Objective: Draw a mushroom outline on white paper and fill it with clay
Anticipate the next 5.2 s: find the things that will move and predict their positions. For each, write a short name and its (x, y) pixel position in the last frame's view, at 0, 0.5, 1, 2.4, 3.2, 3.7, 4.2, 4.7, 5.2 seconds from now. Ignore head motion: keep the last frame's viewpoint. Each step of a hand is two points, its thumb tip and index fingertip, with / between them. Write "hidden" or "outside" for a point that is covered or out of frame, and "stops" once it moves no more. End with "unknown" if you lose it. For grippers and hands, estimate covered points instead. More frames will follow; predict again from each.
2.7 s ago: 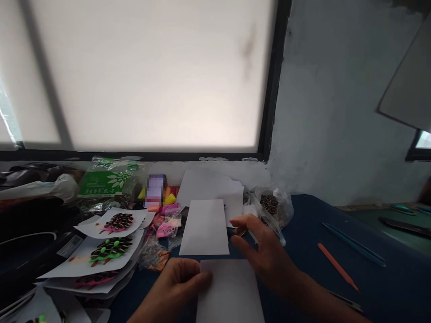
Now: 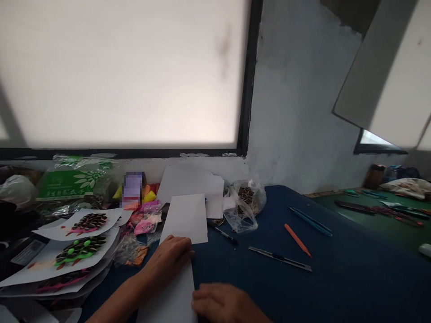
white paper sheet: (175, 294) (182, 295) (184, 290) (184, 283) (184, 281) (186, 280) (186, 286) (186, 287) (182, 290)
slim metal utility knife: (280, 258) (266, 252) (227, 244) (224, 246) (223, 247) (224, 247) (221, 252) stops
left hand: (193, 250)/(185, 262) (187, 276)/(184, 255) (188, 271)/(190, 250) (179, 252)/(180, 247) (180, 245)/(179, 253) (176, 257)/(177, 264) (185, 263)/(198, 252) (188, 270)/(202, 251) (192, 278)/(209, 264)
right hand: outside/(185, 311) (291, 257)/(275, 262) (234, 253)/(232, 261) (224, 258)/(221, 262) (225, 258)/(221, 262) (225, 258)/(221, 262) (226, 257)/(225, 262) (225, 257)/(221, 261) (224, 256)/(219, 259)

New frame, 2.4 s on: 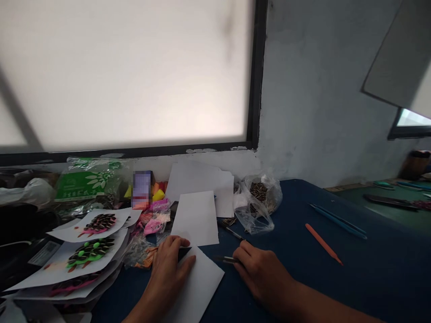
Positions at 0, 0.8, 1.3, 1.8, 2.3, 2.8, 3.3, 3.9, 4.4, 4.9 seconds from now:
white paper sheet: (195, 287) (195, 288) (196, 287) (197, 293) (197, 294) (193, 297) (193, 297) (193, 299) (192, 301) (193, 303)
slim metal utility knife: (237, 261) (237, 262) (237, 262) (233, 266) (232, 267) (231, 267) (231, 270) (231, 271) (230, 274) (229, 279)
left hand: (189, 254)/(190, 248) (189, 248)/(189, 256) (185, 262)/(186, 268) (195, 268)/(209, 255) (199, 275)/(213, 255) (203, 284)/(220, 269) (207, 289)/(222, 269) (207, 286)/(222, 273) stops
right hand: (238, 263)/(234, 267) (238, 263)/(235, 267) (238, 262)/(234, 266) (239, 262)/(239, 267) (238, 263)/(234, 265) (237, 261)/(232, 264) (236, 265)/(232, 271) (237, 267)/(235, 276) (239, 266)/(237, 276) (238, 271)/(235, 282)

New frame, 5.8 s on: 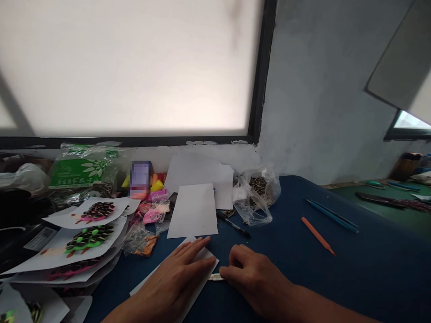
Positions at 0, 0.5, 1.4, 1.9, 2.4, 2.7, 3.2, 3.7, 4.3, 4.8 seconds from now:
white paper sheet: (194, 287) (194, 285) (185, 286) (183, 286) (184, 287) (183, 287) (183, 287) (182, 285) (191, 283) (186, 277)
slim metal utility knife: (220, 277) (215, 286) (206, 300) (200, 305) (194, 315) outside outside outside (257, 253) (254, 247)
left hand: (205, 270)/(220, 264) (190, 268)/(211, 254) (203, 278)/(218, 255) (201, 278)/(218, 254) (203, 278)/(217, 256) (204, 277)/(217, 257) (204, 280)/(217, 257) (203, 280)/(215, 255) (193, 267)/(200, 271) (174, 264)/(168, 261)
right hand: (231, 271)/(228, 282) (231, 278)/(228, 290) (225, 293)/(221, 301) (220, 295)/(217, 301) (213, 307)/(212, 311) (206, 314)/(209, 315) (203, 309)/(203, 319) (192, 322)/outside (269, 254)/(260, 258) (260, 258)/(247, 257)

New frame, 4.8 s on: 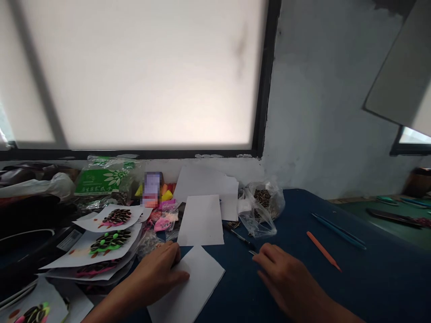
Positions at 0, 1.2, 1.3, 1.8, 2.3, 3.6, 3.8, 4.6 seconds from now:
white paper sheet: (193, 285) (217, 215) (216, 214) (210, 233) (218, 246) (212, 253) stops
slim metal utility knife: (257, 255) (282, 272) stops
left hand: (182, 272)/(176, 269) (202, 245)/(202, 229) (205, 237)/(206, 222) (206, 218)/(203, 222) (204, 212)/(205, 222) (204, 221)/(203, 223) (204, 220)/(203, 223) (202, 216)/(206, 218)
right hand: (264, 270)/(252, 268) (233, 217)/(227, 216) (232, 219)/(226, 218) (225, 220)/(226, 221) (227, 227)/(231, 233) (221, 242)/(225, 246) (219, 245)/(225, 251) (220, 244)/(221, 235)

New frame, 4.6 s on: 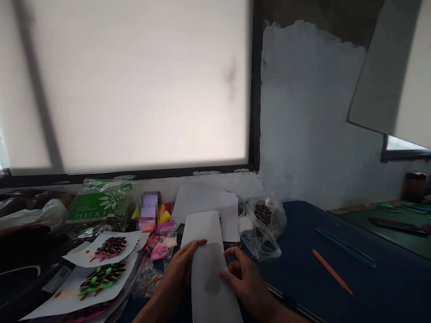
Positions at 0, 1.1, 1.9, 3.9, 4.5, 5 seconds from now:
white paper sheet: (211, 284) (214, 316) hidden outside outside outside
white paper sheet: hidden (213, 267) (207, 229) (198, 242) stops
black pen: hidden hidden hidden (237, 249) (231, 281) (229, 282)
left hand: (201, 240)/(206, 241) (202, 242)/(201, 249) unknown
right hand: (221, 271)/(222, 260) (226, 246)/(226, 267) (210, 219)/(212, 215) (247, 262)/(233, 252) (230, 256)/(228, 279) (220, 269)/(223, 282)

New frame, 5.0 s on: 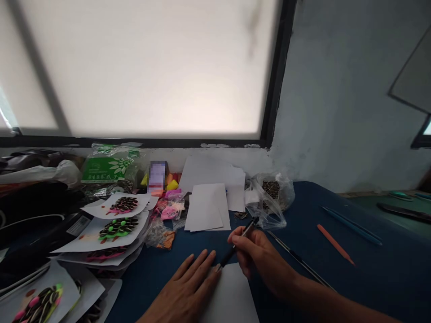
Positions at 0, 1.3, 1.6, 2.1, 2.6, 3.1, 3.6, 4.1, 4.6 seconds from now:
white paper sheet: (229, 296) (211, 284) (209, 283) (209, 283) (210, 283) (213, 286) (214, 287) (212, 292) (210, 292)
black pen: (238, 243) (242, 277) (245, 277) (247, 270) (239, 272) (236, 274) (237, 271) (233, 277) (234, 280)
left hand: outside/(224, 269) (202, 303)/(204, 250) (198, 308)/(195, 246) (199, 310)/(201, 248) (201, 310)/(203, 252) (208, 304)/(206, 259) (206, 316)/(210, 261) (207, 318)/(212, 264) (194, 316)/(200, 257)
right hand: (229, 232)/(231, 243) (230, 271)/(211, 263) (231, 270)/(212, 260) (238, 265)/(222, 247) (230, 266)/(215, 252) (229, 271)/(215, 258) (234, 264)/(217, 253) (231, 276)/(214, 259) (231, 274)/(216, 266)

